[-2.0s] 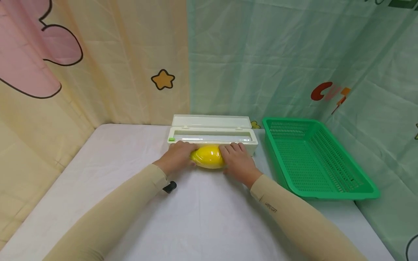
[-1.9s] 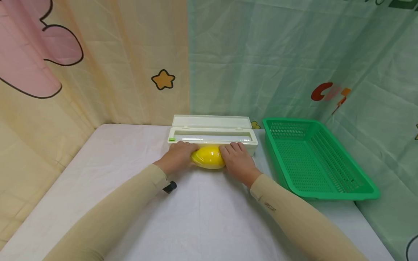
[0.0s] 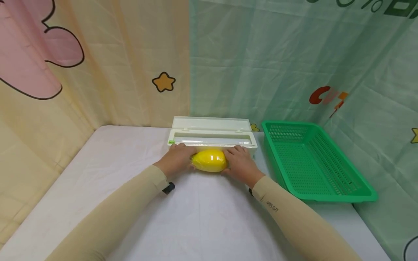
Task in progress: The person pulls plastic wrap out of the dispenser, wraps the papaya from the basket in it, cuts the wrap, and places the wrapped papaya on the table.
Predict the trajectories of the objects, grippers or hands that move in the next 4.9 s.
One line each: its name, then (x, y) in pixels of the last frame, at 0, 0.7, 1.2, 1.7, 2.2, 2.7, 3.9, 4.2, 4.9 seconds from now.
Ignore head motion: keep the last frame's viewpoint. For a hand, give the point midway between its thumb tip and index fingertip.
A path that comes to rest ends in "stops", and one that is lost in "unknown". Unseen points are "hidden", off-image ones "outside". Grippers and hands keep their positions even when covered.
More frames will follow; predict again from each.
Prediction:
yellow papaya: (210, 160) (210, 160) (210, 161) (209, 162) (210, 163) (209, 163) (209, 164) (209, 164) (204, 166)
clear plastic wrap sheet: (210, 155) (211, 155) (210, 156) (209, 157) (210, 157) (209, 157) (208, 158) (208, 158) (195, 163)
left hand: (196, 163) (194, 161) (193, 163) (192, 162) (190, 161) (187, 161) (174, 138) stops
right hand: (220, 162) (222, 162) (222, 163) (221, 162) (221, 163) (220, 162) (218, 156) (217, 155) (182, 140)

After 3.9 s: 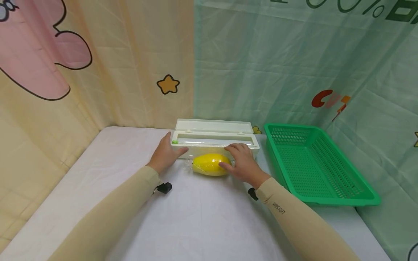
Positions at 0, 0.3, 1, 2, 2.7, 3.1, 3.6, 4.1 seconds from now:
clear plastic wrap sheet: (210, 158) (211, 158) (202, 160) stops
right hand: (220, 157) (219, 156) (185, 141) (175, 143) (176, 143) (179, 143) (182, 144) (182, 145)

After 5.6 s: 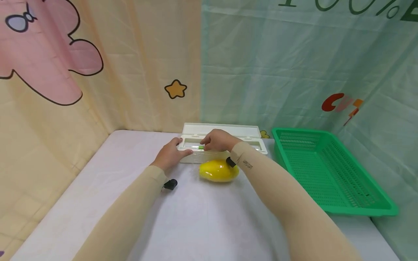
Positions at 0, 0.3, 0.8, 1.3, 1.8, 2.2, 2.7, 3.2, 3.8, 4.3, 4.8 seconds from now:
small green cutter slider: (201, 147) (201, 148) (207, 148) (215, 148) (214, 148) (217, 148) (224, 149) (240, 149) (254, 150) (259, 150) (259, 150)
right hand: (200, 147) (201, 149) (207, 149) (214, 149) (212, 149) (215, 150) (222, 150) (238, 151) (252, 151) (257, 150) (258, 150)

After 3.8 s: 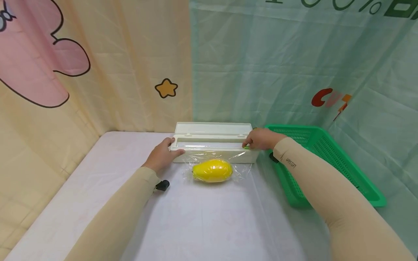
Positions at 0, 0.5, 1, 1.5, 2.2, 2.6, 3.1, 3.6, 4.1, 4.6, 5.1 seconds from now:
yellow papaya: (212, 171) (212, 171) (212, 171) (212, 171) (212, 171) (212, 171) (212, 171) (212, 171) (212, 171) (207, 183) (208, 183)
clear plastic wrap sheet: (213, 162) (213, 162) (213, 162) (213, 162) (211, 163) (211, 163) (211, 164) (210, 171) (210, 176) (210, 182) (210, 183)
right hand: (244, 148) (249, 148) (251, 148) (254, 148) (241, 151) (243, 150) (245, 154) (246, 165) (249, 177) (246, 193) (238, 198)

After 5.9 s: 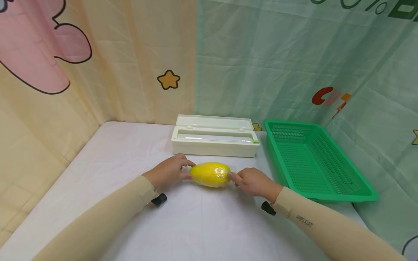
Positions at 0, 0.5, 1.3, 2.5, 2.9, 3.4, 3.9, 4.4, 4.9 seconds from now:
left hand: (192, 174) (193, 175) (193, 175) (199, 175) (200, 180) (197, 185) (196, 203) (199, 201) (205, 196)
right hand: (233, 184) (231, 175) (226, 174) (221, 170) (223, 167) (215, 169) (211, 169) stops

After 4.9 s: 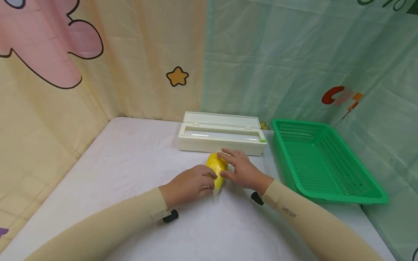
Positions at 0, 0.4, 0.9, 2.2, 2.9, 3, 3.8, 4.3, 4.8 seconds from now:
left hand: (211, 192) (212, 183) (212, 179) (214, 184) (217, 180) (218, 176) (216, 176) stops
right hand: (217, 166) (215, 189) (215, 184) (217, 179) (218, 179) (219, 177) (218, 171) stops

